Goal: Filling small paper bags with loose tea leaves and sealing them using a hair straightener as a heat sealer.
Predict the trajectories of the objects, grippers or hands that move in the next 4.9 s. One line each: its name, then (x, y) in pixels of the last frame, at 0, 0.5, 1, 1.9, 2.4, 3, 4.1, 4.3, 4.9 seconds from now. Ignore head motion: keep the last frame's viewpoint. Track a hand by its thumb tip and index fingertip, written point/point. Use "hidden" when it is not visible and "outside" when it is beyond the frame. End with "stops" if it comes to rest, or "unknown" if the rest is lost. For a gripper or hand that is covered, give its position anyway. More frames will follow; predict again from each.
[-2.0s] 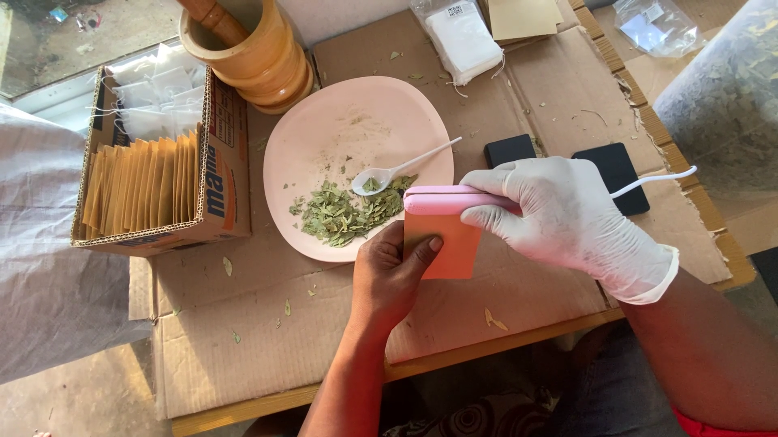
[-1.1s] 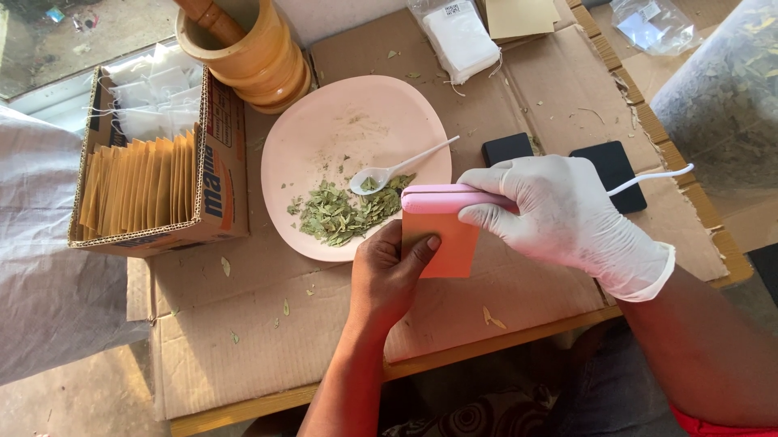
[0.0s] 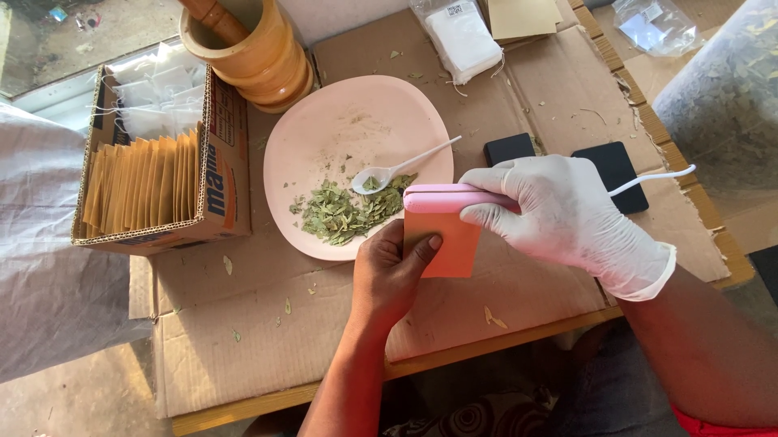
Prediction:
pink hair straightener: (489, 198) (488, 198) (489, 198) (490, 198) (489, 197) (489, 198) (488, 200) (488, 201) (573, 104)
left hand: (436, 237)/(437, 233) (434, 238)/(437, 240) (435, 237)/(438, 234) (436, 238)/(438, 235) (435, 238)/(437, 235) (435, 238)/(435, 240) (428, 233)/(425, 250) (427, 232)/(431, 243) (411, 226)/(424, 209)
right hand: (467, 212)/(465, 191) (468, 212)/(462, 187) (466, 212)/(466, 194) (466, 212)/(469, 198) (467, 212)/(468, 196) (467, 211)/(472, 201) (465, 213)/(466, 199) (467, 220)/(454, 178) (552, 115)/(585, 107)

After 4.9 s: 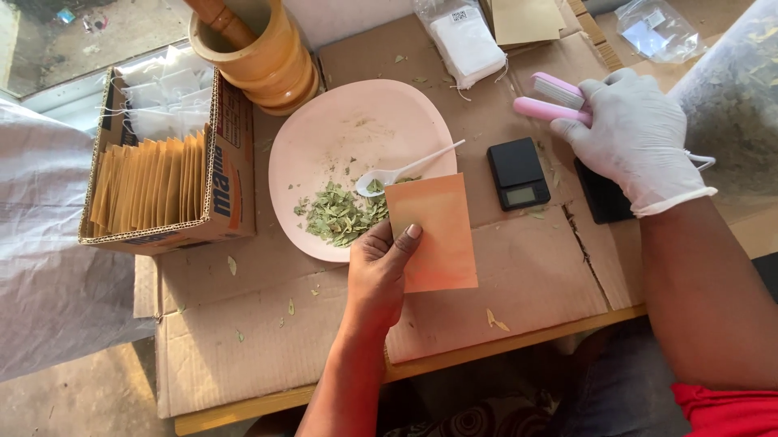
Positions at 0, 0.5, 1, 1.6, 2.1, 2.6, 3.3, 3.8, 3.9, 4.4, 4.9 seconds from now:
brown paper pouch: (433, 233) (429, 230) (417, 225) (421, 238) (396, 214) (151, 148) (104, 172) (116, 171) (118, 170) (127, 164) (156, 166)
left hand: (415, 228)/(428, 212) (409, 226)/(417, 206) (403, 214)/(401, 206) (383, 195)/(375, 181) (367, 182)/(375, 154) (96, 161)/(79, 148) (76, 204)/(65, 196) (97, 205)/(87, 195) (98, 202)/(89, 194) (108, 196)/(97, 187) (148, 200)/(146, 204)
right hand: (555, 120)/(588, 112) (530, 119)/(559, 75) (435, 205)/(429, 205) (437, 212)/(433, 210) (438, 202)/(432, 200) (437, 197)/(428, 195) (448, 196)/(438, 196) stops

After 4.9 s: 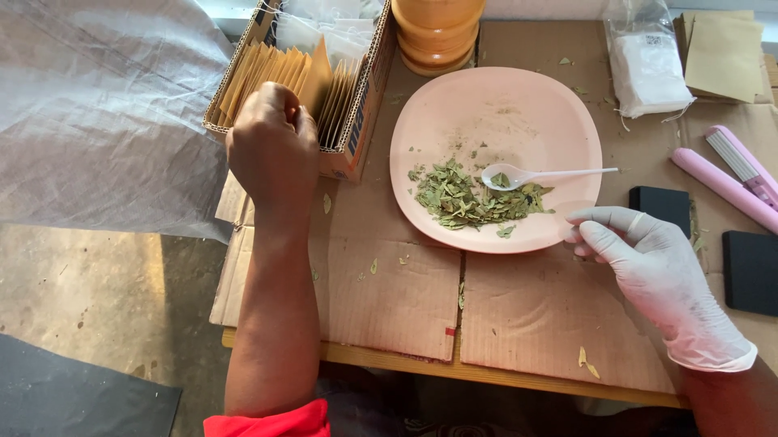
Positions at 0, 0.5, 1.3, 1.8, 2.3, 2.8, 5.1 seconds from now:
left hand: (292, 111)/(293, 114) (300, 125)/(304, 123) (297, 125)/(306, 123) (296, 125)/(303, 122) (296, 124)/(303, 122) (297, 125)/(305, 122) (558, 160)/(569, 160)
right hand: (586, 225)/(570, 218) (587, 224)/(570, 220) (586, 224)/(569, 218) (588, 224)/(571, 219) (588, 223)/(570, 218) (586, 223)/(570, 218) (607, 212)/(592, 208)

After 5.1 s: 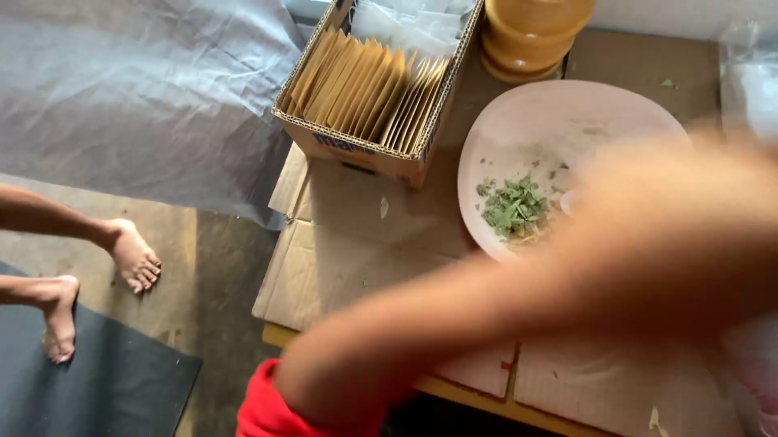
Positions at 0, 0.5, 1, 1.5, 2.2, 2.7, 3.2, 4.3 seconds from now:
white drawstring tea bag: hidden hidden hidden hidden (632, 281) (581, 259) (570, 247) (604, 293)
left hand: (660, 197)/(673, 200) (423, 10)/outside outside unknown
right hand: (704, 261)/(682, 253) (696, 271)/(674, 261) (700, 269)/(675, 260) (681, 265)/(664, 251) outside outside outside (689, 323)/(698, 274)

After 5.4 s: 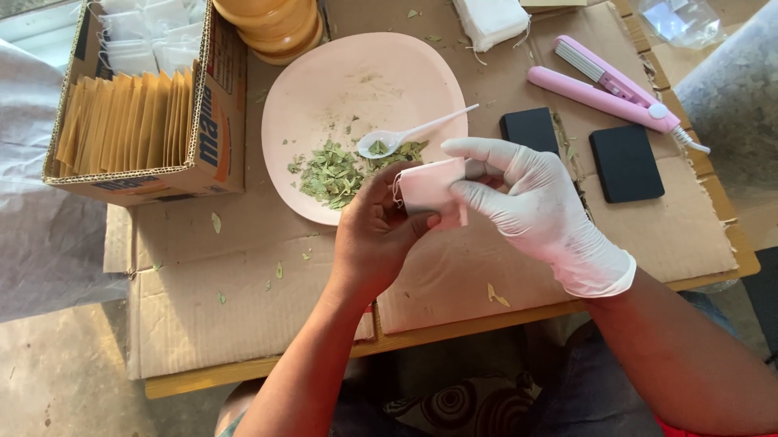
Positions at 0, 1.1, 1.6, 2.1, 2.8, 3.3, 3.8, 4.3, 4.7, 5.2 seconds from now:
white drawstring tea bag: (434, 192) (533, 119) (531, 124) (531, 124) (531, 124) (531, 124) (531, 124) (529, 124) (529, 121) (435, 155)
left hand: (438, 218)/(413, 167) (381, 192)/(381, 179) (377, 189)/(374, 175) (377, 189)/(374, 175) (376, 190)/(375, 176) (376, 190)/(375, 177) (376, 189)/(375, 177) (374, 190)/(373, 175) (374, 189)/(373, 177) (420, 197)/(390, 148)
right hand: (455, 188)/(446, 146) (564, 107)/(536, 68) (582, 91)/(569, 45) (584, 90)/(574, 52) (585, 90)/(573, 50) (579, 89)/(573, 46) (559, 103)/(544, 98) (552, 99)/(537, 74) (570, 94)/(540, 75) (474, 137)/(469, 99)

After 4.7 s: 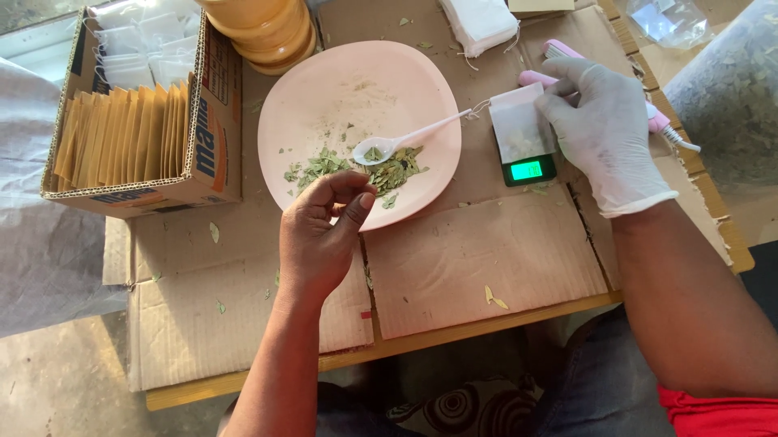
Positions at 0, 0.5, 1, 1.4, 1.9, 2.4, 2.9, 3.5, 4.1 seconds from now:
white drawstring tea bag: (520, 123) (429, 158) (392, 171) (309, 159) (300, 163) (312, 169) (321, 180) (320, 162) (319, 164)
white plastic spoon: (406, 137) (406, 137) (406, 137) (406, 137) (403, 140) (391, 137) (412, 144) (446, 154) (446, 154)
left hand: (369, 194)/(368, 182) (415, 200)/(385, 152) (380, 190)/(374, 175) (303, 172)/(300, 157) (305, 172)/(295, 166) (305, 174)/(306, 178) (320, 185)/(322, 170) (323, 175)/(312, 168) (314, 168)/(310, 166)
right hand: (560, 96)/(531, 78) (466, 140)/(460, 103) (427, 170)/(409, 143) (411, 164)/(393, 137) (420, 140)/(420, 132) (410, 143)/(408, 135) (335, 167)/(313, 132) (320, 168)/(320, 135) (326, 172)/(327, 152)

